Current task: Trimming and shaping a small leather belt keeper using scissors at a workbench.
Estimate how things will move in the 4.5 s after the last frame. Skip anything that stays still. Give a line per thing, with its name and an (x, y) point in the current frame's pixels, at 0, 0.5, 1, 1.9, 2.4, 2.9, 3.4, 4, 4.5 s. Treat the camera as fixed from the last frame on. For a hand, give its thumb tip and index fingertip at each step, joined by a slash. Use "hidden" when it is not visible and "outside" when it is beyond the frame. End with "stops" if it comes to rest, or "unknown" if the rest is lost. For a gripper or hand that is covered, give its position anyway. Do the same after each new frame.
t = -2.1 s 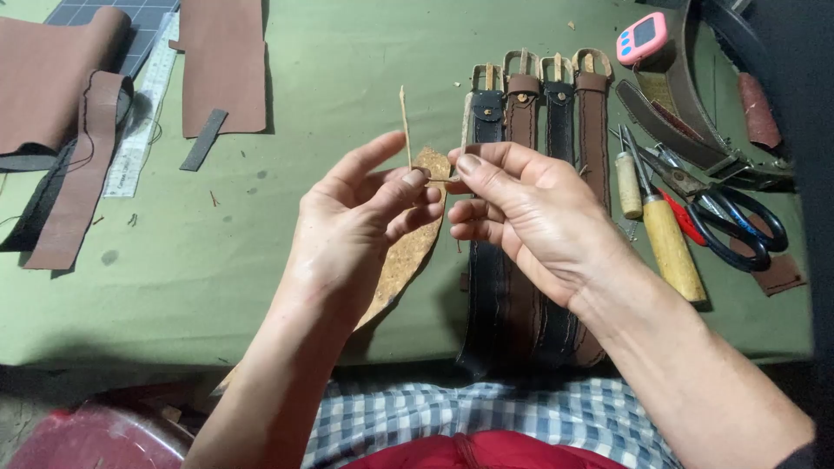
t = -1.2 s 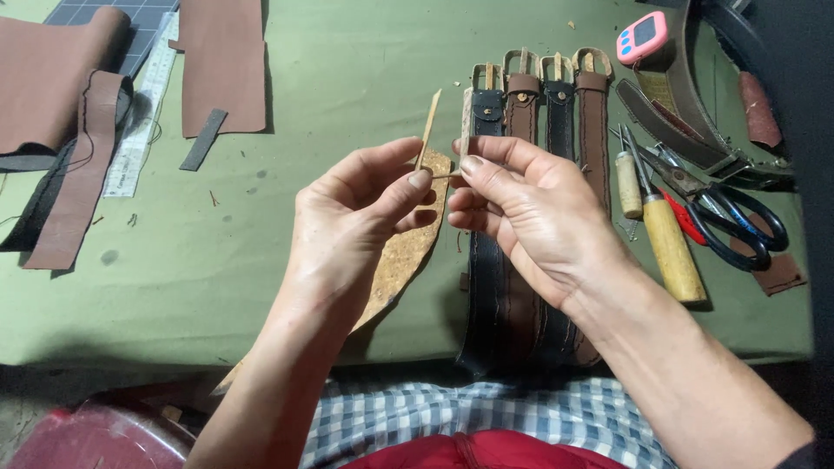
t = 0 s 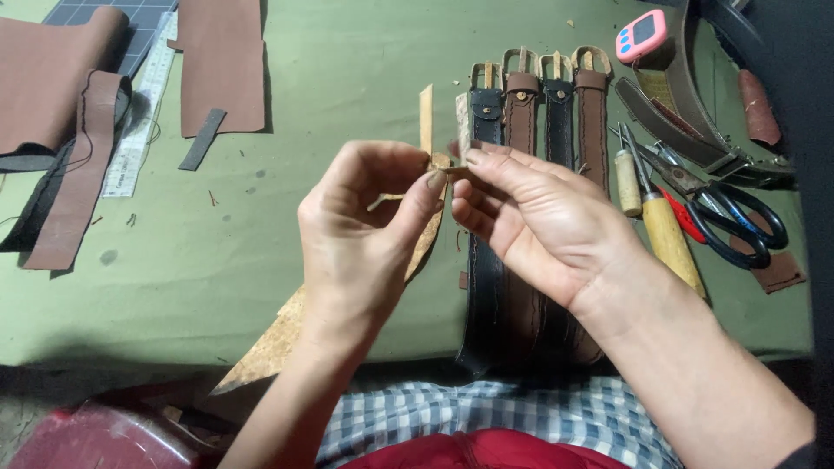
thin U-shaped tan strip: (444, 141) (437, 150) (439, 153) (436, 154) (422, 145) (427, 149) (435, 146) (420, 148) (418, 186)
left hand: (440, 176)/(422, 168) (417, 174)/(410, 148) (424, 185)/(407, 147) (419, 182)/(410, 155) (405, 174)/(398, 146) (407, 176)/(404, 147) (423, 184)/(414, 143) (400, 179)/(393, 148) (390, 188)/(415, 156)
right hand: (470, 158)/(459, 149) (463, 157)/(456, 145) (460, 171)/(457, 157) (455, 175)/(452, 157) (479, 155)/(463, 150) (444, 178)/(456, 109) (449, 170)/(459, 115) (463, 166)/(472, 128) (449, 218)/(440, 135)

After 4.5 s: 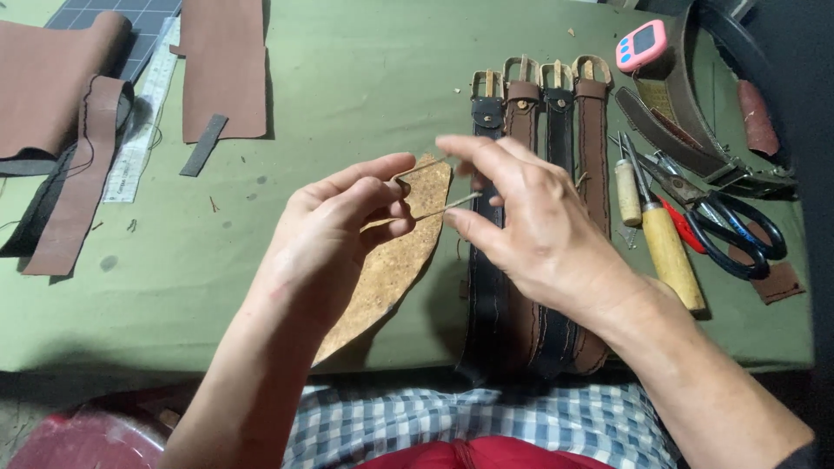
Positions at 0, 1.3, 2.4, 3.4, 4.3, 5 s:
thin U-shaped tan strip: (420, 191) (415, 173) (417, 168) (406, 172) (413, 161) (411, 166)
left hand: (391, 194)/(416, 162) (385, 174)/(387, 147) (408, 203)/(394, 136) (419, 200)/(405, 148) (408, 199)/(396, 131) (409, 205)/(395, 140)
right hand: (450, 223)/(442, 141) (462, 190)/(452, 154) (468, 171)/(463, 156) (460, 169)/(463, 147) (468, 167)/(470, 149) (466, 166)/(466, 152)

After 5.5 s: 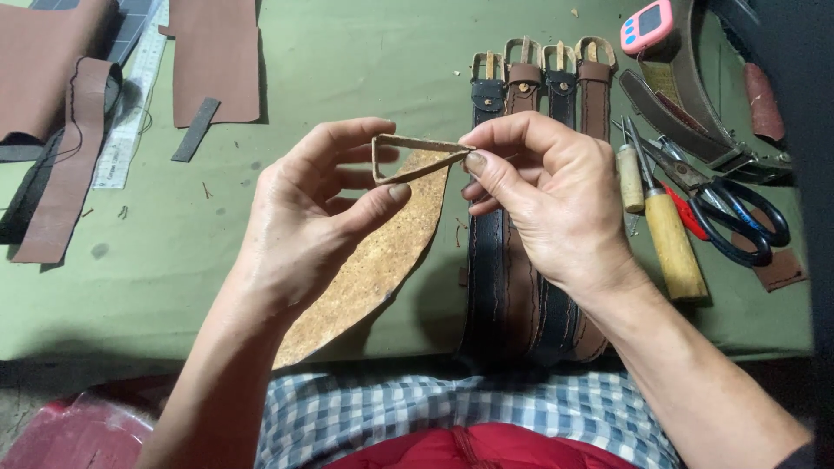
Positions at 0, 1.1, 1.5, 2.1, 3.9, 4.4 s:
thin U-shaped tan strip: (408, 156) (395, 185) (408, 198) (404, 190) (324, 150) (320, 152)
large black-handled scissors: (717, 199) (717, 199) (717, 199) (717, 199) hidden (478, 210)
left hand: (406, 194)/(393, 131) (438, 191)/(433, 170) (435, 200)/(439, 189) (432, 181)/(434, 189) (321, 111)/(327, 102) (318, 111)/(332, 100)
right hand: (466, 158)/(466, 145) (438, 185)/(439, 177) (447, 194)/(447, 188) (486, 194)/(482, 170) unknown

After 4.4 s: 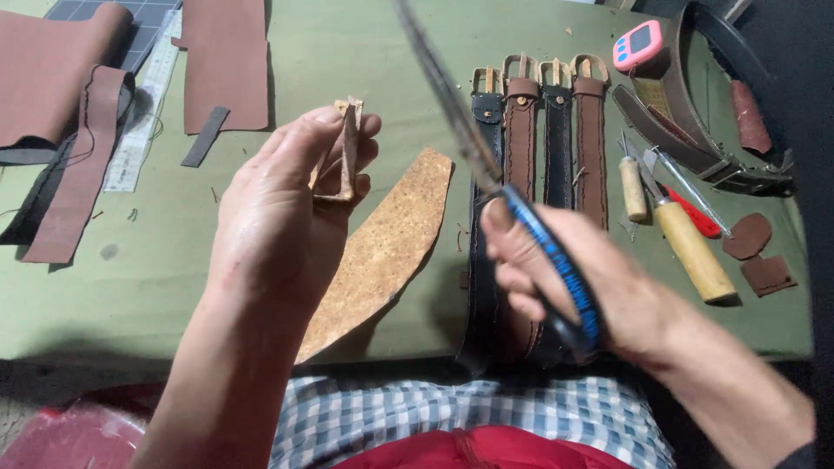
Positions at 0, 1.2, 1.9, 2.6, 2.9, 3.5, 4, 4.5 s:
thin U-shaped tan strip: (338, 156) (362, 161) (360, 175) (372, 189) (378, 199) (396, 215) (377, 195) (389, 193)
large black-handled scissors: (502, 202) (498, 238) (508, 237) (513, 250) (519, 260) (532, 286) (659, 208) (714, 217)
left hand: (339, 118)/(349, 108) (361, 137)/(377, 124) (360, 150)/(385, 156) (376, 166)/(396, 173) (381, 171)/(403, 177) (401, 196)/(421, 201) (386, 166)/(399, 165) (382, 180)/(389, 159)
right hand: (490, 218)/(496, 257) (501, 270)/(489, 309) (518, 265)/(540, 316) (504, 296)/(536, 333) (523, 308)/(568, 325) (535, 331)/(592, 343) (630, 231)/(636, 241) (693, 232)/(743, 250)

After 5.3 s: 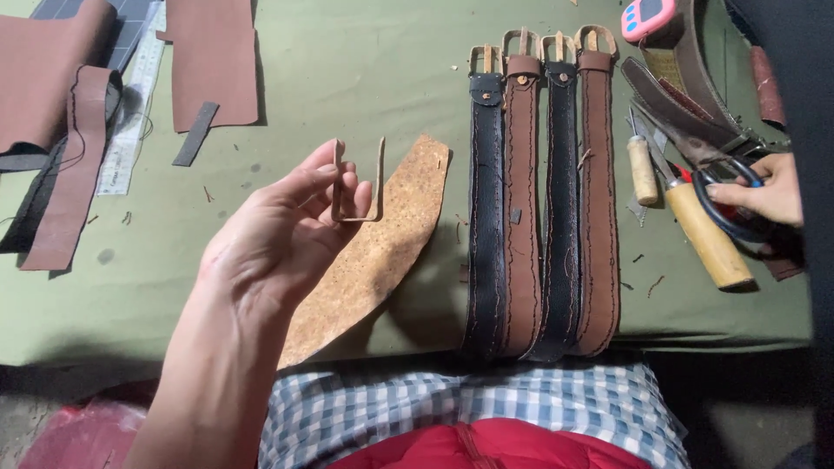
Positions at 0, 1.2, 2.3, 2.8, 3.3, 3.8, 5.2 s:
thin U-shaped tan strip: (358, 190) (401, 159) (407, 189) (417, 223) (428, 158) (411, 120) (437, 115)
left hand: (336, 174)/(337, 149) (385, 144)/(392, 107) (393, 172)/(410, 124) (395, 177)/(413, 164) (370, 166)/(374, 157) (348, 147)/(342, 135) (393, 172)/(373, 164)
right hand: (711, 190)/(738, 195) (412, 143)/(428, 136) (411, 168)/(428, 167) (415, 194)/(431, 197) (458, 109)/(437, 143) (432, 155)/(430, 84) (483, 137)/(454, 61)

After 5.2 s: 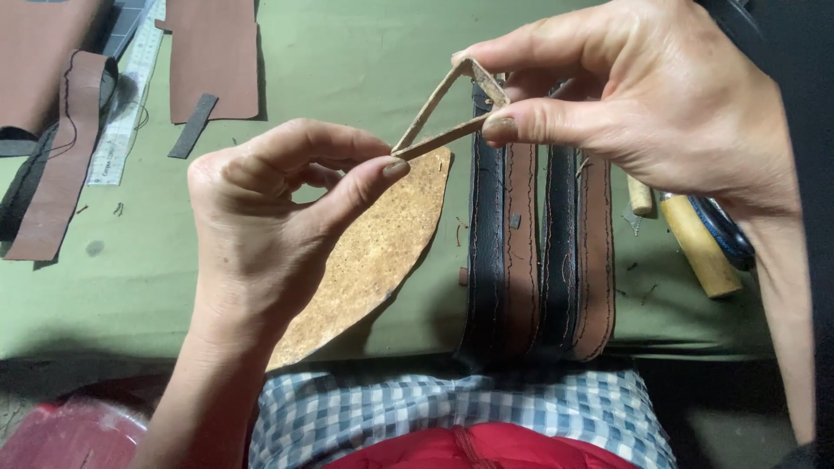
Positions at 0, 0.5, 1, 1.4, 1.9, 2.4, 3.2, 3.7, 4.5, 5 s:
thin U-shaped tan strip: (452, 111) (425, 81) (392, 87) (341, 131) (342, 131) (342, 131) (331, 126) (367, 52) (408, 35) (408, 35)
large curved tan cork-like piece: (367, 261) (367, 261) (367, 261) (367, 261) (367, 261) (367, 261) (367, 261) (367, 261) (407, 229) (370, 205)
left hand: (405, 166)/(385, 157) (385, 150)/(373, 144) (369, 148)/(359, 162) (324, 145)/(312, 143) (432, 166)/(432, 171) (426, 162)/(409, 165) (352, 139)/(302, 126) (363, 51)/(351, 57) (416, 261)/(370, 193) (397, 203)/(350, 168)
right hand: (494, 135)/(468, 60) (481, 139)/(463, 63) (478, 194)/(452, 160) (473, 236)/(452, 214) (487, 250)/(468, 232) (492, 255)/(474, 240) (475, 277)/(457, 265) (474, 258)/(455, 248) (464, 269)/(440, 258) (470, 273)/(448, 251)

